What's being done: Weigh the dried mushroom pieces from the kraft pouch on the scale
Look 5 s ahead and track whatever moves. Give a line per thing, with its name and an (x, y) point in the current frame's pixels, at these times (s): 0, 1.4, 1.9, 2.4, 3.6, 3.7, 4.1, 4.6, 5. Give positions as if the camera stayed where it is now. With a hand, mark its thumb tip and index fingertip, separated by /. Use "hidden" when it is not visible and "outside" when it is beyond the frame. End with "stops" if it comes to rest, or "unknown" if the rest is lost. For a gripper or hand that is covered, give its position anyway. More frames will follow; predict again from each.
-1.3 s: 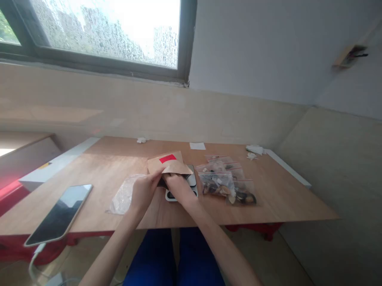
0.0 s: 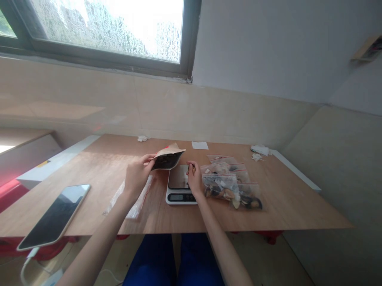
kraft paper pouch with red label: (167, 157) (169, 163) (168, 169) (167, 167) (164, 161) (159, 159) (159, 161) (162, 162) (162, 162)
handful of dried mushroom slices: hidden hidden hidden hidden (184, 186) (184, 183) (179, 181) (182, 181) (182, 179)
left hand: (155, 158)/(157, 157) (163, 178)/(167, 175) (163, 192)/(168, 182) (159, 184)/(163, 176) (151, 173)/(153, 167) (144, 171)/(146, 166) (144, 172)/(146, 167) (148, 174)/(151, 169) (148, 174)/(151, 169)
right hand: (192, 164)/(187, 163) (167, 180)/(162, 180) unknown

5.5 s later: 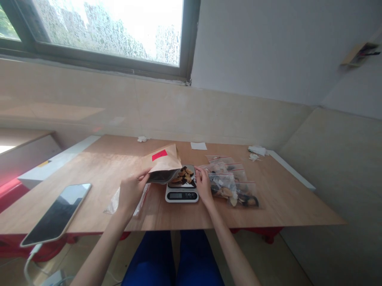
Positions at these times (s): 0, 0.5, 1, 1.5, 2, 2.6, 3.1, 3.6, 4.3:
left hand: (149, 173)/(151, 169) (150, 173)/(153, 170) (147, 169)/(149, 165) (151, 169)/(154, 166) (155, 174)/(158, 169) (156, 184)/(159, 175) (153, 179)/(156, 172) (155, 177)/(159, 171) (158, 174)/(161, 170)
right hand: (198, 171)/(194, 168) (206, 169)/(200, 172) (194, 171)/(199, 170) (194, 171)/(193, 176) (167, 182)/(159, 181) unknown

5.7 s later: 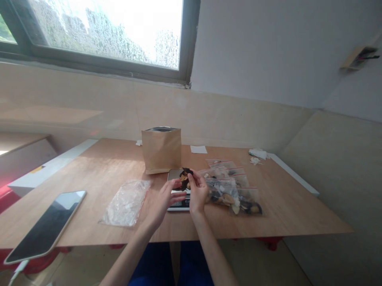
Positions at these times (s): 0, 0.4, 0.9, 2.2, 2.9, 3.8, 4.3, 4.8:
handful of dark dried mushroom pieces: (186, 178) (179, 187) (175, 184) (170, 178) (170, 180) (166, 177) (167, 178) (174, 181)
small dark mushroom piece: hidden hidden hidden hidden hidden hidden (198, 193) (184, 186)
right hand: (190, 174)/(190, 171) (183, 182)/(177, 180) (180, 182)/(173, 181) (175, 173)/(178, 171) (178, 172)/(181, 171) (194, 175)/(195, 175) (200, 187)/(198, 186) (185, 183)/(184, 188)

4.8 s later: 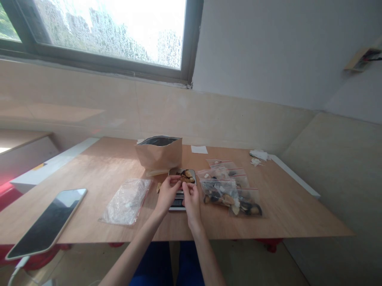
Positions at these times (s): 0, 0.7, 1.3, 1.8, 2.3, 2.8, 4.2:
small dark mushroom piece: (184, 185) (195, 189) (206, 198) (204, 198) (205, 199) (205, 200) (196, 200)
left hand: (181, 180)/(180, 178) (168, 176)/(168, 175) (176, 187)/(175, 183) (161, 184)/(161, 181) (162, 185)/(164, 185) (170, 169)/(172, 171) (196, 200)/(194, 203)
right hand: (185, 183)/(184, 187) (195, 187)/(196, 190) (208, 196)/(209, 199) (204, 197)/(205, 201) (206, 199)/(206, 202) (207, 199)/(208, 202) (194, 201)/(194, 200)

